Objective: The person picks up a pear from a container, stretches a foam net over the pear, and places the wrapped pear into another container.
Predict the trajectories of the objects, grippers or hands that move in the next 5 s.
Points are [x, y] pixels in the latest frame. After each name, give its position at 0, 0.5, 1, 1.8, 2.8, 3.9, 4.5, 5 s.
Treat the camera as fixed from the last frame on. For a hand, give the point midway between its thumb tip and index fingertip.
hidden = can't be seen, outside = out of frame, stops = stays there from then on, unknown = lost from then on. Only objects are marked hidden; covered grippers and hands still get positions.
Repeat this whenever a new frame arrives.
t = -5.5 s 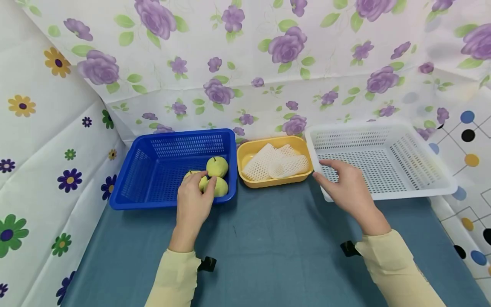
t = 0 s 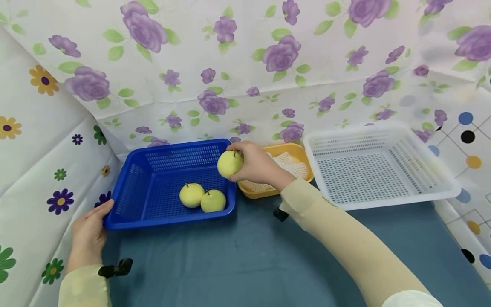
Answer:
yellow-green pear: [229, 164] [264, 173] [288, 192] [297, 196] [286, 203] [279, 220] stops
right hand: [225, 165] [257, 173] [282, 190] [290, 195] [280, 201] [275, 217] stops

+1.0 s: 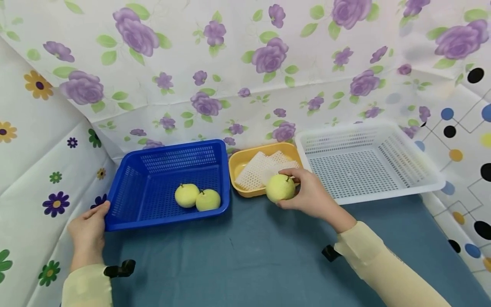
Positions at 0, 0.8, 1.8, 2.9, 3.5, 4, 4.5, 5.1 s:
yellow-green pear: [280, 188] [288, 192] [278, 199] [271, 217] [272, 217] [273, 218] stops
left hand: [110, 199] [126, 175] [242, 195] [265, 214] [265, 215] [268, 217] [265, 217] [260, 212]
right hand: [274, 187] [282, 192] [272, 198] [268, 214] [268, 215] [269, 216] [267, 218] [272, 210]

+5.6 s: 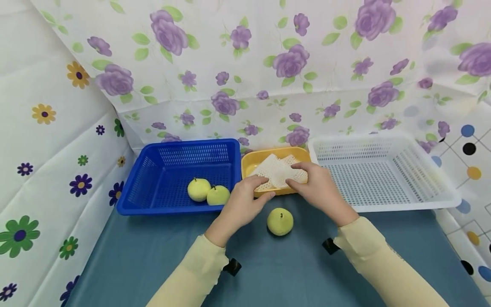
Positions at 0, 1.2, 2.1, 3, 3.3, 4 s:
white foam net sleeve: [290, 176] [283, 178] [275, 174] [274, 161] [277, 165] [281, 167]
left hand: [269, 186] [267, 184] [266, 174] [254, 161] [255, 163] [256, 167]
right hand: [284, 173] [285, 171] [273, 166] [277, 177] [272, 178] [274, 173]

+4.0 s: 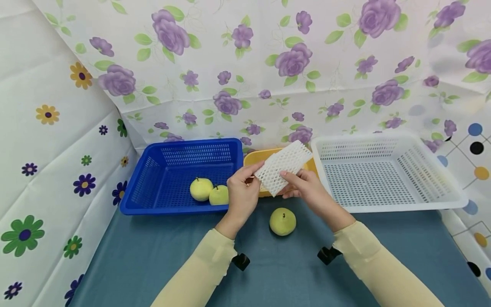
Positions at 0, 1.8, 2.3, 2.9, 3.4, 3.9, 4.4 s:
white foam net sleeve: [283, 167] [293, 191] [288, 196] [285, 200] [281, 199] [278, 197] [283, 203]
left hand: [258, 167] [272, 177] [272, 181] [272, 182] [272, 185] [269, 187] [269, 194]

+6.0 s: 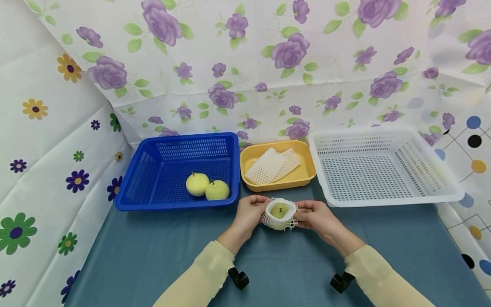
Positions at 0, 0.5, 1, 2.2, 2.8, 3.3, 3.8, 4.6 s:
left hand: [267, 199] [266, 199] [264, 202] [268, 209] [276, 213] stops
right hand: [288, 209] [288, 208] [290, 208] [286, 211] [280, 214] stops

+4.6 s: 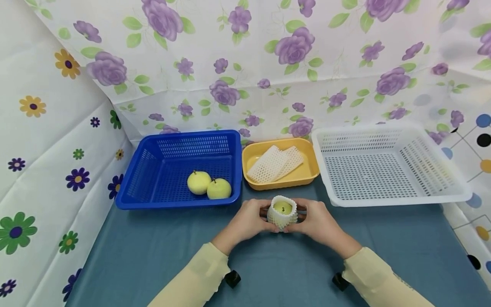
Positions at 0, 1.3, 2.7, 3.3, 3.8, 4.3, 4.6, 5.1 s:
yellow-green pear: [282, 214] [282, 211] [283, 180] [284, 181] [284, 180] [285, 184] [283, 184] [284, 189]
white foam net sleeve: [282, 214] [282, 210] [283, 178] [284, 180] [284, 183] [285, 187] [284, 188] [285, 193]
left hand: [277, 215] [278, 214] [265, 176] [266, 177] [266, 176] [266, 178] [268, 181] [269, 184]
right hand: [280, 214] [279, 213] [297, 173] [296, 175] [296, 177] [296, 177] [295, 177] [292, 180]

